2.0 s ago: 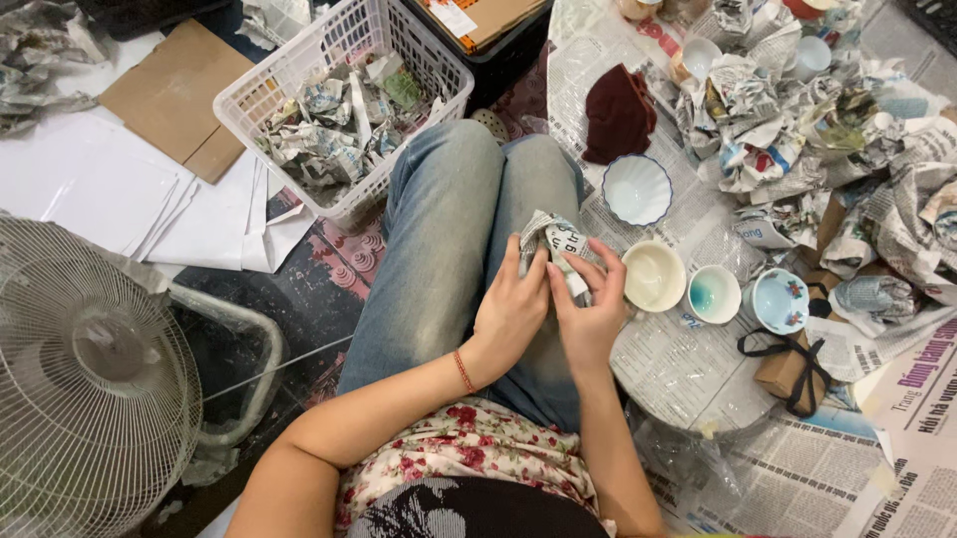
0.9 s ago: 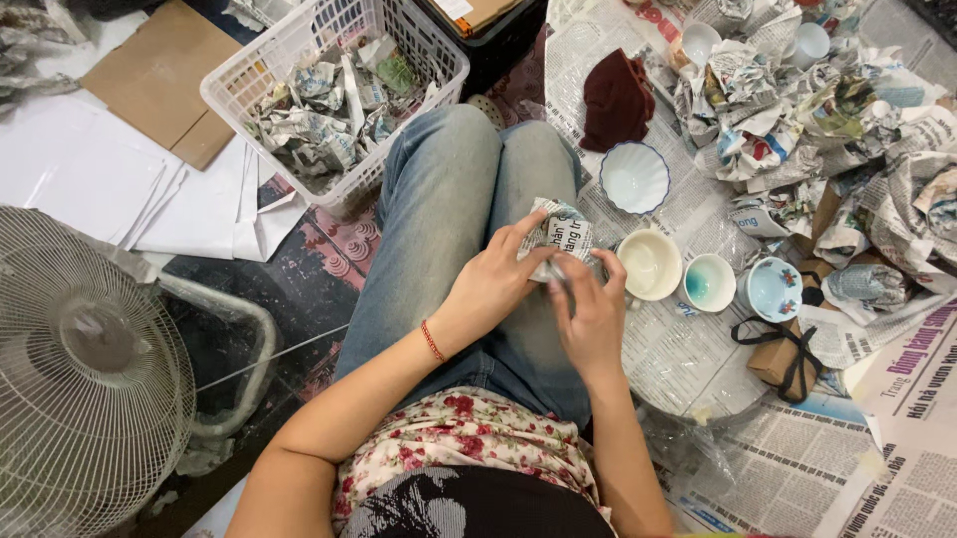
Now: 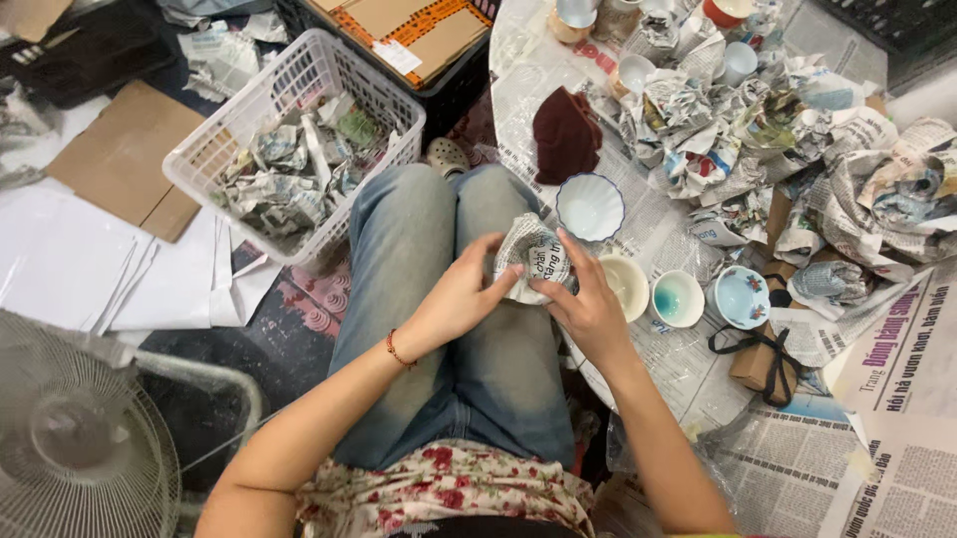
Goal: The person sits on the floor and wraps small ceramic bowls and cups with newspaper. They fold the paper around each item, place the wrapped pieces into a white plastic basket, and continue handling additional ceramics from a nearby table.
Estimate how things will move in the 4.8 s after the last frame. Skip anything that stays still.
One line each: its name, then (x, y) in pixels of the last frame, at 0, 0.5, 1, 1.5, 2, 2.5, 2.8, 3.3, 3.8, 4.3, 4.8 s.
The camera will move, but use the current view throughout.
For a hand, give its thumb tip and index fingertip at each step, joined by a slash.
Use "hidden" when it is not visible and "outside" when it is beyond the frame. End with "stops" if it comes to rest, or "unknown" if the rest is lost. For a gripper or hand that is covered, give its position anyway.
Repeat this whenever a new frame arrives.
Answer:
small bowl wrapped in newspaper: (535, 260) (613, 173) (758, 1) (740, 71) (728, 69) hidden hidden hidden hidden hidden hidden
green printed newspaper piece: (351, 124) (351, 124) (351, 124) (351, 124) (351, 124) (351, 124) (351, 124) (359, 109) (366, 110) (469, 87) (510, 97)
left hand: (515, 275)/(500, 239) (603, 167)/(601, 144) (681, 88)/(704, 59) (680, 118)/(688, 101) (636, 97)/(657, 79) (462, 76)/(442, 87) (332, 120)/(321, 111) (341, 63)/(329, 51) (332, 55)/(315, 54) (393, 35)/outside (469, 59)/(465, 45)
right hand: (544, 301)/(537, 282) (607, 210)/(613, 189) (756, 22)/(780, 22) (708, 88)/(732, 89) (705, 66)/(730, 51) (519, 93)/(515, 88) (401, 85)/(402, 81) (356, 76)/(364, 73) (345, 61)/(362, 8) (462, 42)/(466, 31) (527, 67)/(546, 57)

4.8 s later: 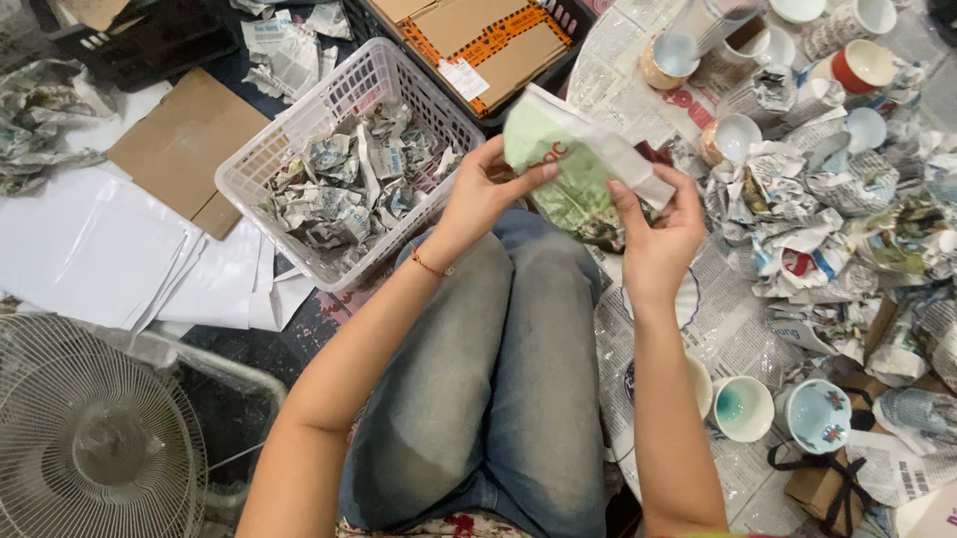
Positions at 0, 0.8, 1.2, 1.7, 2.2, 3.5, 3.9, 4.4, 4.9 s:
white cup with teal inside: (740, 408) (740, 408) (738, 431) (737, 421) (547, 393) (553, 383) (552, 382) (561, 386) (526, 292)
green printed newspaper piece: (583, 167) (626, 308) (621, 369) (567, 369) (566, 345) (550, 331) (553, 349) (562, 361) (543, 283)
left hand: (549, 173)/(546, 149) (543, 322)/(564, 311) (585, 385)/(606, 380) (513, 471)/(521, 463) (499, 450)/(509, 444) (541, 472)/(551, 447) (572, 371)/(602, 336) (553, 431)/(553, 418) (487, 304)/(499, 295)
right hand: (617, 188)/(641, 177) (684, 369)/(688, 338) (723, 473)/(731, 456) (713, 479)/(716, 474) (555, 464)/(555, 449) (567, 447)/(572, 434) (548, 448)/(572, 422) (534, 434)/(573, 418) (499, 341)/(523, 324)

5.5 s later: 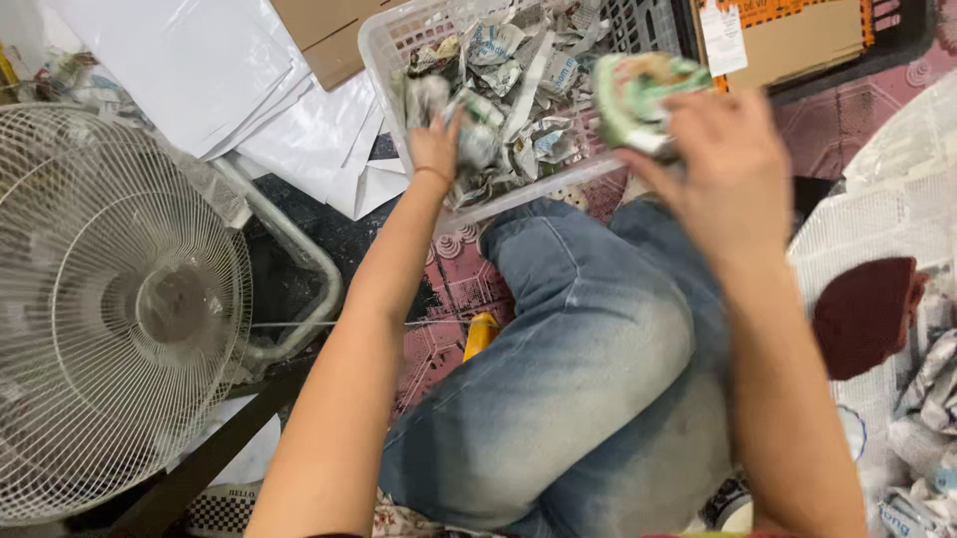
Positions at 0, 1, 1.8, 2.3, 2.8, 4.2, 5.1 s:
white cup with teal inside: (650, 105) (624, 129) (674, 373) (686, 421) hidden outside (623, 532)
green printed newspaper piece: (646, 99) (621, 122) (676, 367) (689, 417) hidden hidden (619, 537)
small crumpled newspaper piece: (486, 120) (515, 98) (550, 374) outside (645, 490) outside (632, 529)
left hand: (451, 124)/(468, 82) (488, 91)/(487, 82) (619, 397)/(662, 313) outside/(595, 531) (578, 502)/(585, 484) outside/(652, 536) outside
right hand: (625, 158)/(673, 134) (601, 175)/(639, 153) (636, 420)/(659, 431) (602, 488)/(620, 481) (588, 471)/(608, 464) (584, 518)/outside (584, 519)/(672, 482)

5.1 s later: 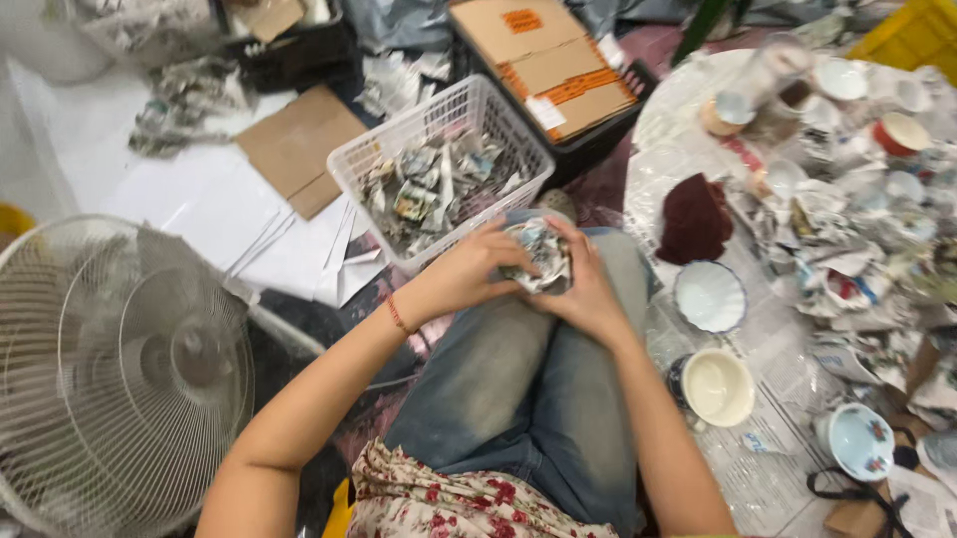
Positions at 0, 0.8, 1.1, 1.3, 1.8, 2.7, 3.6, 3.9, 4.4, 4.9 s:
white cup with teal inside: (535, 257) (471, 106) (493, 96) (486, 96) (493, 100) (493, 105) (486, 90) (486, 78) (590, 136) (753, 241)
green printed newspaper piece: (535, 263) (471, 107) (493, 96) (487, 96) (494, 101) (492, 105) (485, 90) (483, 81) (584, 135) (758, 225)
small crumpled newspaper piece: (538, 251) (474, 110) (497, 102) (491, 103) (497, 107) (496, 113) (488, 96) (492, 84) (598, 139) (737, 266)
large crumpled newspaper sheet: hidden hidden hidden hidden (407, 183) (395, 181) (391, 146) (393, 123) (490, 137) (595, 242)
left hand: (521, 292)/(537, 272) (429, 177)/(427, 165) (446, 170)/(429, 156) (471, 182)/(464, 163) (449, 179)/(438, 181) (405, 190)/(404, 170) (373, 126)/(370, 126) (367, 111)/(356, 112) (486, 145)/(451, 130) (526, 236)/(525, 238)
right hand: (526, 296)/(552, 221) (461, 121)/(462, 92) (480, 107)/(482, 81) (474, 107)/(473, 80) (484, 110)/(482, 85) (485, 115)/(481, 91) (474, 106)/(475, 75) (466, 100)/(479, 67) (533, 155)/(583, 128) (722, 259)/(773, 268)

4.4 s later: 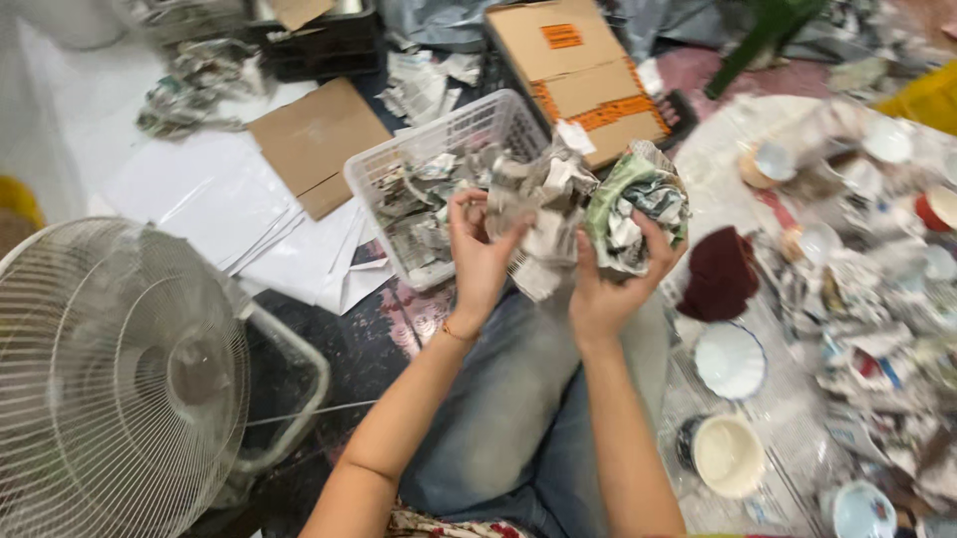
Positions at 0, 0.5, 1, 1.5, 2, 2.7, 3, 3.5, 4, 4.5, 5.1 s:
white cup with teal inside: (639, 217) (800, 349) outside outside outside stops
green printed newspaper piece: (631, 212) (806, 331) (915, 520) outside stops
small crumpled newspaper piece: (643, 214) (783, 376) outside outside outside stops
large crumpled newspaper sheet: (535, 217) (637, 342) (681, 381) (678, 464) (742, 522) (782, 521) (685, 435) (575, 380) (582, 378) (646, 433) (663, 448)
cream mug with blue pattern: (724, 454) (724, 454) (724, 454) (724, 454) (719, 489) outside (877, 517) (646, 397) (620, 413) (635, 426) (649, 435)
left hand: (529, 219)/(491, 196) (562, 320)/(558, 315) (596, 361)/(594, 337) (652, 426)/(639, 400) (698, 486)/(680, 425) (704, 498)/(685, 479) (600, 388)/(591, 387) (488, 364)/(499, 342) (498, 366)/(509, 342) (648, 517)/(643, 449) (644, 476)/(650, 456)
right hand: (579, 237)/(639, 221) (775, 382)/(824, 391) (875, 534)/outside outside outside outside outside (618, 461)/(634, 444) (621, 489)/(624, 476) (634, 514)/(653, 481) (684, 519)/(688, 500)

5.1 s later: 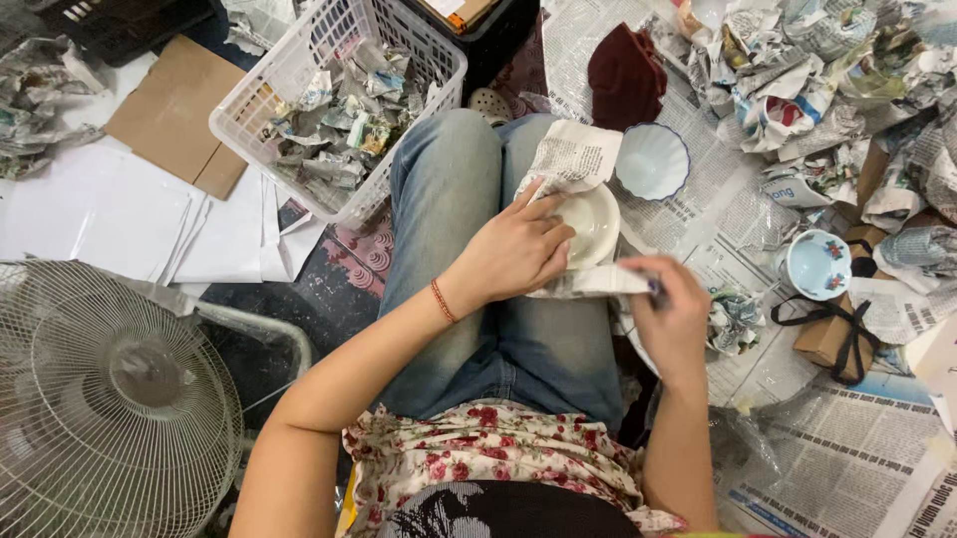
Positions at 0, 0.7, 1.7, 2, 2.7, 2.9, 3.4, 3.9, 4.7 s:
large crumpled newspaper sheet: (576, 217) (580, 211) (539, 230) (537, 233) (544, 233) (536, 235) (533, 239) (538, 250) (553, 269)
cream mug with blue pattern: (580, 227) (569, 234) (547, 242) (544, 241) (551, 241) (548, 243) (547, 244) (557, 259) (554, 272)
left hand: (566, 249)/(568, 231) (554, 276)/(564, 245) (502, 230)/(506, 198) (542, 179)/(530, 136) (531, 181)/(530, 171) (517, 175)/(519, 176) (508, 168)/(514, 177) (507, 169)/(512, 179) (538, 257)/(540, 248)
right hand: (623, 280)/(621, 260) (667, 298)/(688, 291) (542, 280)/(556, 257) (551, 268)/(559, 261) (576, 254)/(576, 241) (574, 253)/(574, 234) (562, 237)/(556, 217) (569, 251)/(561, 237) (576, 242)/(618, 212)

